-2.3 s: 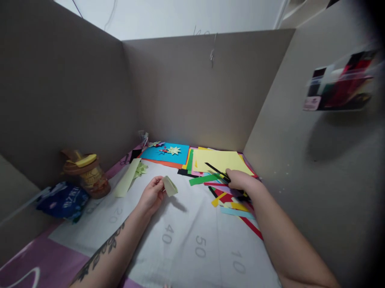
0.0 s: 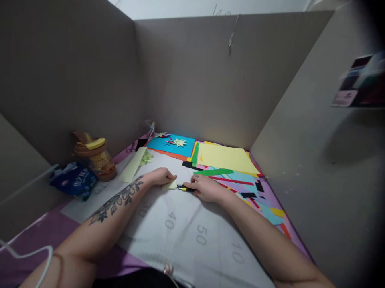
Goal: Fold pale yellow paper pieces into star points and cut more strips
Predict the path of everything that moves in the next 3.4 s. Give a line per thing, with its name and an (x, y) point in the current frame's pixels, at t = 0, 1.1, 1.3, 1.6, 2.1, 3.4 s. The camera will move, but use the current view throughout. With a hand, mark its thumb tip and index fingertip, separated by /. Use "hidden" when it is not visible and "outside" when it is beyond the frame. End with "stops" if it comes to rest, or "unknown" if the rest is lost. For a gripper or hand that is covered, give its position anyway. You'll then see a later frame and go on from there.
black and yellow utility knife: (188, 189) (187, 196) (183, 195) (180, 197) (188, 200) (204, 177)
left hand: (178, 180)/(170, 185) (177, 182)/(172, 184) (178, 181)/(171, 185) (178, 181)/(171, 185) (168, 184)/(174, 177) (166, 184)/(171, 177)
right hand: (195, 192)/(183, 186) (197, 201)/(186, 194) (191, 201)/(182, 192) (190, 203)/(180, 194) (205, 198)/(188, 198) (221, 182)/(205, 174)

